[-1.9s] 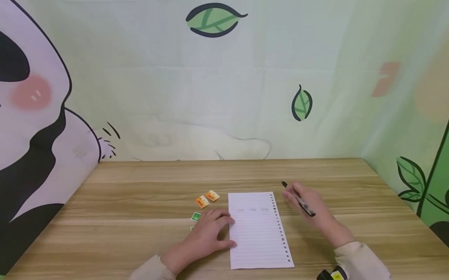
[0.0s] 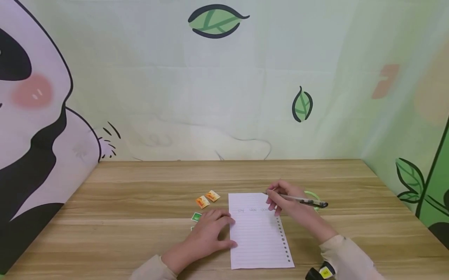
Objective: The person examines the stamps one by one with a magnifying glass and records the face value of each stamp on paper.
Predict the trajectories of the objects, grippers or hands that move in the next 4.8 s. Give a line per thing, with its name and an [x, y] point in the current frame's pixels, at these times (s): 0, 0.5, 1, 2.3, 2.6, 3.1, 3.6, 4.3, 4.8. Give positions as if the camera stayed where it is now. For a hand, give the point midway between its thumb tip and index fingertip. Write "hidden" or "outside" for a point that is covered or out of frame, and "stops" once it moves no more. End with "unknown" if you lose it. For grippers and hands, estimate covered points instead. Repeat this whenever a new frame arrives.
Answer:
black and clear pen: [296, 199] [269, 209] [265, 211] [268, 213] [268, 212] [269, 211] stops
right hand: [260, 189] [238, 201] [235, 205] [241, 207] [242, 209] [243, 207] stops

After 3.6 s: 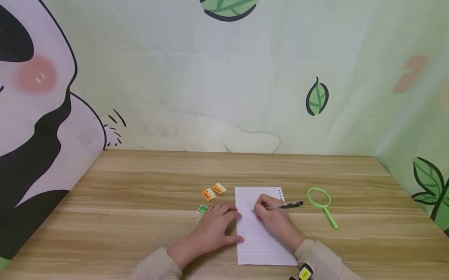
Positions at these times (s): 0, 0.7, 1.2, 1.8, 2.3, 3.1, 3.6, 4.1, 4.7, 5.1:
black and clear pen: [278, 207] [279, 205] [279, 205] [281, 204] [282, 204] [282, 201] [282, 202] [282, 202] [284, 200] [291, 198]
right hand: [252, 204] [254, 201] [254, 202] [255, 201] [257, 201] [257, 201] [256, 201] [255, 201] [256, 193] [262, 190]

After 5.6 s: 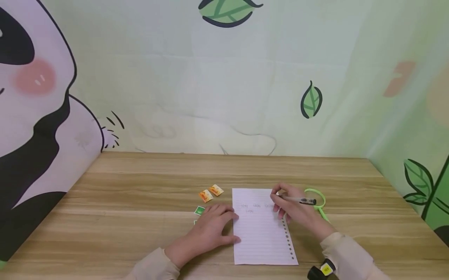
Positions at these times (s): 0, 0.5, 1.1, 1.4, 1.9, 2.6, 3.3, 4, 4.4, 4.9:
black and clear pen: [293, 199] [302, 205] [297, 211] [305, 213] [303, 214] [299, 223] [295, 226] stops
right hand: [264, 192] [275, 191] [289, 186] [291, 184] [290, 183] [284, 194] [280, 199] [282, 198] [294, 195] [309, 202]

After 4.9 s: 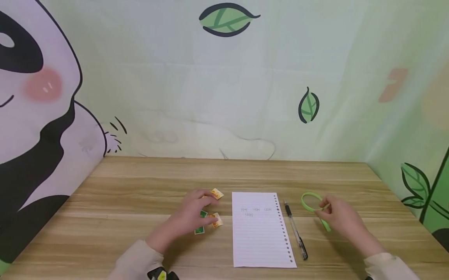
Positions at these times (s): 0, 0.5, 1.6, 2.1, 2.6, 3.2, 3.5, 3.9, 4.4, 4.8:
green magnifying glass: [315, 208] [316, 207] [312, 198] [291, 188] [260, 191] [230, 203] [223, 210] [214, 217] stops
left hand: [217, 207] [204, 207] [201, 208] stops
right hand: [308, 205] [311, 213] [311, 208] [293, 198] [266, 199] [242, 207] [235, 212] [228, 215] stops

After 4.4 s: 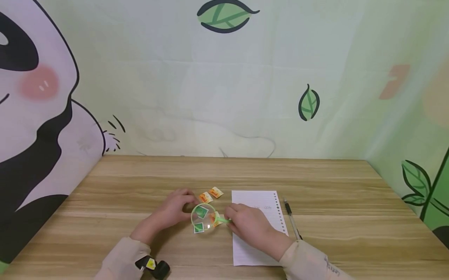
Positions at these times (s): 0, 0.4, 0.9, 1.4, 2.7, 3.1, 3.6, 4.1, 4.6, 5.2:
green magnifying glass: [210, 219] [211, 218] [211, 218] [217, 212] [299, 191] [313, 202] [318, 209] [319, 209] [322, 201] [322, 201]
left hand: [198, 206] [198, 206] [198, 206] [199, 204] [233, 215] [234, 224] stops
right hand: [226, 216] [226, 215] [226, 214] [230, 210] [296, 202] [310, 212] [314, 217] [314, 214] [298, 208] [284, 210]

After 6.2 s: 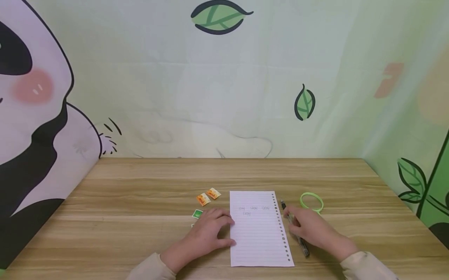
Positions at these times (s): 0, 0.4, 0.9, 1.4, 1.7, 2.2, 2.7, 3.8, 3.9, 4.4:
black and clear pen: [295, 227] [297, 221] [290, 205] [287, 201] [296, 201] [296, 201] [299, 209] [295, 207] [294, 206] [287, 207]
right hand: [280, 215] [282, 210] [281, 196] [277, 196] [277, 193] [277, 191] [276, 194] [263, 196] [261, 198] [255, 202]

